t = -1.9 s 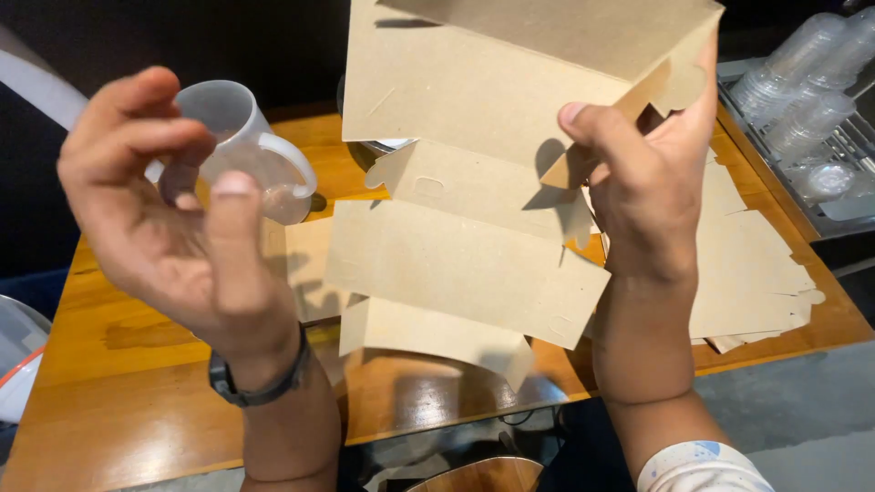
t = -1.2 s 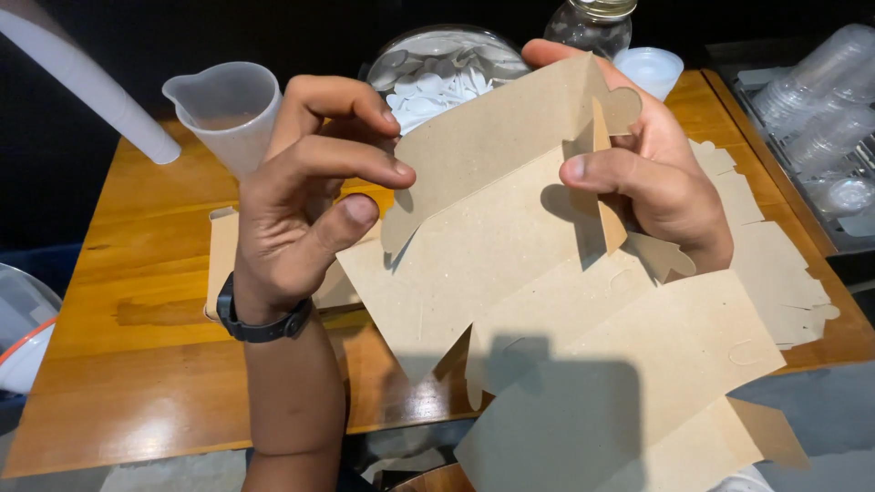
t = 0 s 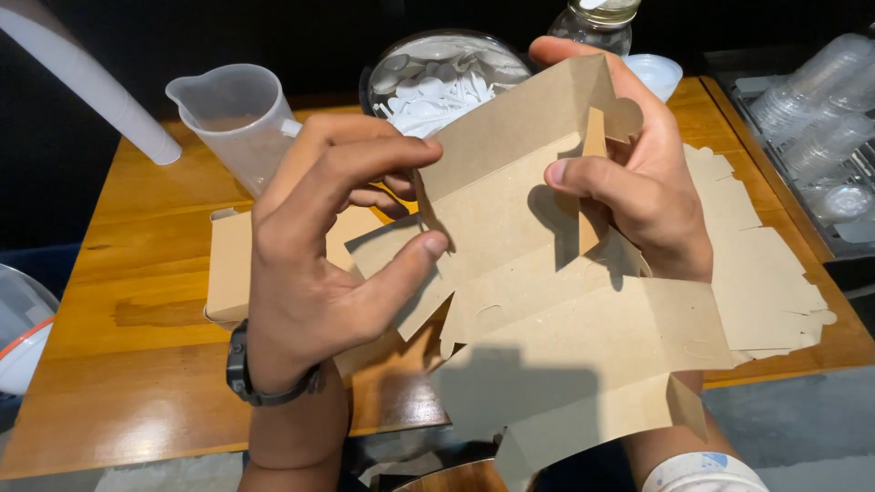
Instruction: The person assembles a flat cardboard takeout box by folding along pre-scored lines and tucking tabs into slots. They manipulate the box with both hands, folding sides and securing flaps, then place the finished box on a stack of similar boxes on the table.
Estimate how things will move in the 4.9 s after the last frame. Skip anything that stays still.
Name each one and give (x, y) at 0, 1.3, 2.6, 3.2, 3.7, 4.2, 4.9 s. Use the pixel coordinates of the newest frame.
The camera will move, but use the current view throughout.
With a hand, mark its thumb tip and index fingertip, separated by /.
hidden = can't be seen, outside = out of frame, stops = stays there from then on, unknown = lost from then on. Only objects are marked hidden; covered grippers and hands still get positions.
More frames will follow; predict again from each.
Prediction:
brown cardboard takeout box: (547, 280) (535, 278) (456, 244) (420, 57) (406, 63) (371, 53) (382, 83)
left hand: (438, 227)/(428, 155) (427, 168)/(366, 172) (366, 130)/(393, 119) (448, 161)/(427, 134) (440, 163)/(412, 138) (440, 168)/(425, 146) (455, 198)/(440, 105)
right hand: (551, 170)/(538, 50) (563, 176)/(554, 64) outside/(529, 300) (476, 221)/(483, 167) (490, 219)/(485, 185) (475, 215)/(496, 163) (504, 181)/(533, 180)

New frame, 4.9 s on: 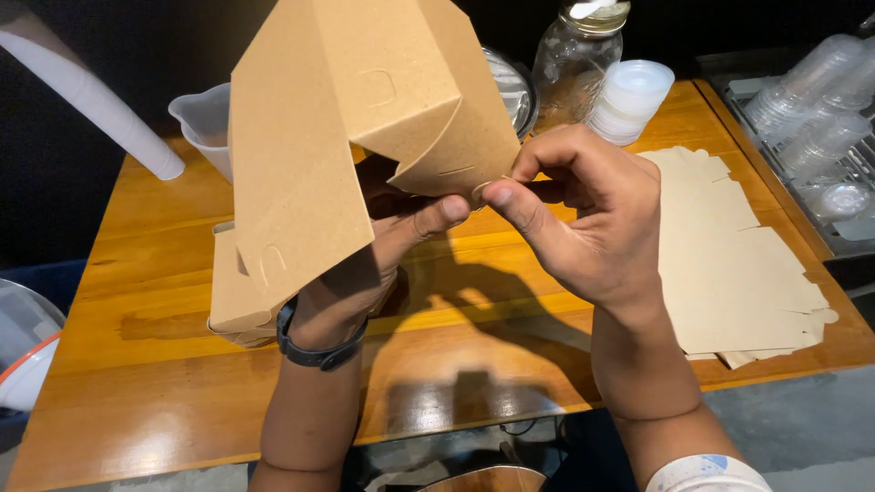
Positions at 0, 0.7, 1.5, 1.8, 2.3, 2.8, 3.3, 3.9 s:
brown cardboard takeout box: (372, 96) (397, 102) (398, 111) (407, 69) (411, 96) (433, 98) (397, 101) (399, 110)
left hand: (444, 204)/(429, 115) (450, 180)/(441, 174) (457, 193)/(440, 179) (448, 182)/(425, 167) (450, 181)/(427, 187) (464, 179)/(431, 189) (437, 179)/(411, 175) (449, 180)/(409, 185)
right hand: (492, 186)/(521, 184) (497, 180)/(507, 165) (494, 165)/(507, 171) (483, 198)/(504, 212) (464, 199)/(494, 209) (477, 188)/(508, 199) (482, 174)/(508, 177) (482, 169)/(505, 177)

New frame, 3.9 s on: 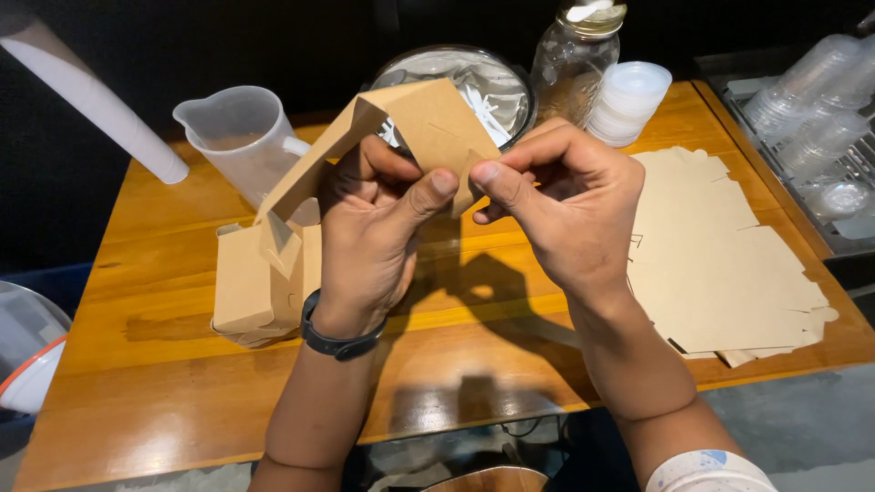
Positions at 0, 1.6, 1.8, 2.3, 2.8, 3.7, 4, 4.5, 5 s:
brown cardboard takeout box: (396, 109) (395, 111) (370, 156) (372, 120) (392, 135) (378, 133) (372, 124) (369, 122) (399, 116)
left hand: (445, 178)/(406, 183) (456, 207)/(451, 155) (448, 214)/(457, 158) (450, 221)/(459, 169) (477, 192)/(459, 175) (462, 186)/(414, 154) (458, 184)/(453, 165) (397, 192)/(444, 159) (444, 227)/(451, 190)
right hand: (477, 167)/(500, 175) (483, 163)/(501, 171) (481, 177)/(515, 137) (492, 170)/(542, 131) (509, 150)/(566, 117) (486, 155)/(541, 121) (492, 151)/(500, 152) (473, 161)/(489, 172) (466, 278)/(508, 189)

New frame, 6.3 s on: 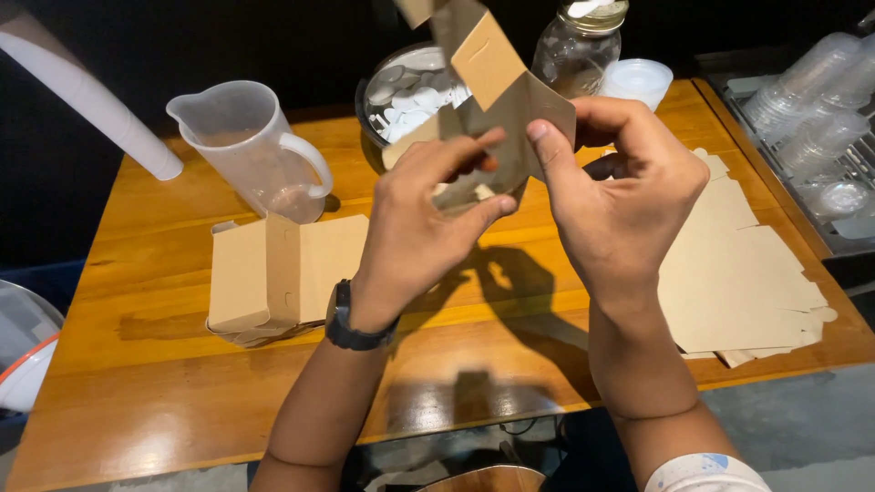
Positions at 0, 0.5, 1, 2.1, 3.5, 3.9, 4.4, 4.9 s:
brown cardboard takeout box: (485, 109) (461, 190) (432, 172) (399, 132) (396, 127) (407, 141) (402, 168) (411, 190)
left hand: (499, 192)/(489, 143) (364, 110)/(429, 125) (451, 154)/(436, 124) (450, 155)/(439, 157) (449, 153)/(435, 148) (471, 166)/(462, 162) (451, 177)/(446, 174) (454, 188)/(447, 173)
right hand: (540, 119)/(557, 114) (472, 164)/(477, 174) (485, 158)/(490, 160) (463, 151)/(471, 153) (472, 164)/(487, 152) (481, 163)/(490, 156) (476, 201)/(491, 157) (477, 211)/(483, 177)

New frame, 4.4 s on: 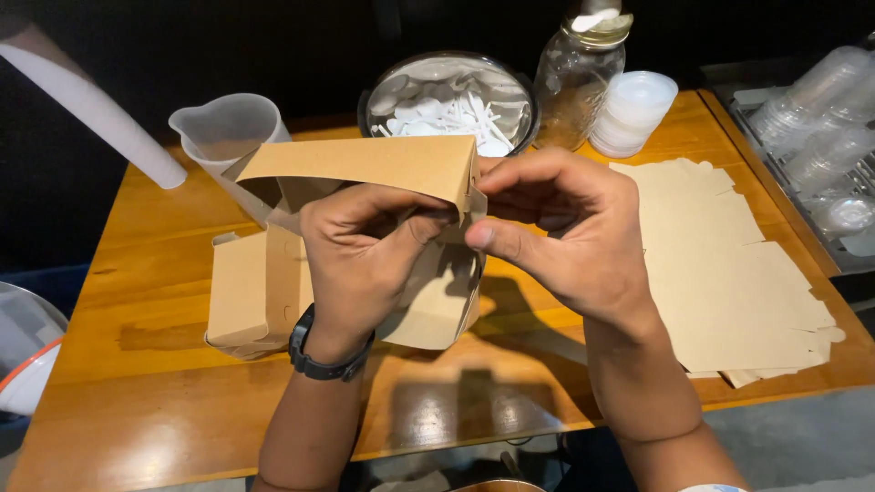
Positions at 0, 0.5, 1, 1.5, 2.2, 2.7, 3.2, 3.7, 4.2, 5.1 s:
brown cardboard takeout box: (396, 198) (405, 220) (374, 195) (381, 185) (435, 178) (407, 184) (441, 206) (389, 128) (378, 149) (335, 162)
left hand: (447, 207)/(441, 203) (449, 219)/(442, 203) (457, 208)/(441, 207) (440, 192)/(438, 220) (438, 207)/(435, 179) (420, 176)/(409, 170) (436, 187)/(433, 174) (462, 201)/(475, 195) (343, 186)/(387, 123) (413, 173)/(403, 187)
right hand: (471, 233)/(487, 188) (472, 244)/(478, 209) (472, 203)/(480, 204) (471, 195)/(476, 190) (449, 200)/(524, 173) (448, 210)/(488, 158) (453, 193)/(486, 138) (516, 186)/(508, 109) (467, 199)/(536, 87) (434, 199)/(452, 192)

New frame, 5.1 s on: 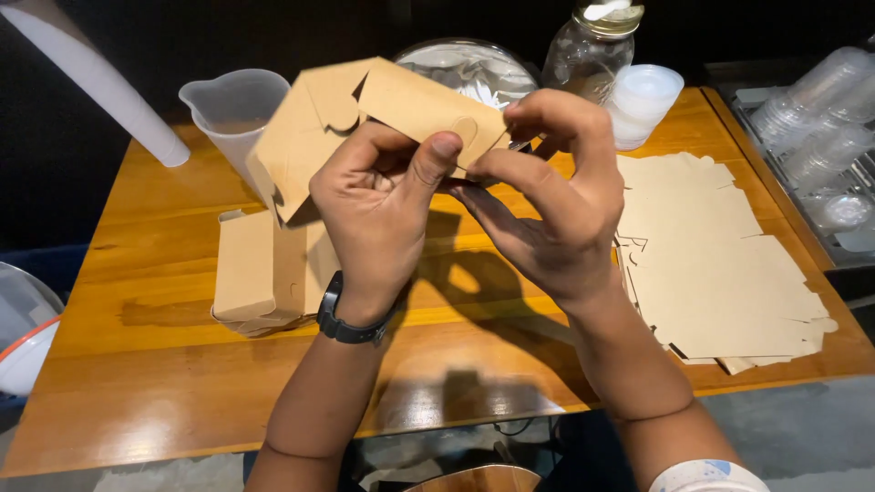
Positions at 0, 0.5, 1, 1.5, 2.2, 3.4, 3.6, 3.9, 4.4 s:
brown cardboard takeout box: (369, 123) (349, 137) (355, 130) (336, 126) (409, 189) (355, 142) (354, 170) (339, 140) (339, 153)
left hand: (446, 136)/(432, 152) (426, 121)/(415, 112) (406, 114)/(400, 144) (451, 141)/(430, 157) (498, 164)/(473, 148) (464, 161)/(479, 137) (439, 166)/(452, 146) (399, 193)/(408, 178) (382, 206)/(390, 192)
right hand: (463, 165)/(484, 156) (508, 147)/(519, 131) (458, 185)/(472, 167) (443, 198)/(485, 148) (554, 125)/(571, 127) (523, 141)/(518, 130) (520, 143)/(517, 126) (517, 142)/(519, 135) (516, 139)/(513, 125)

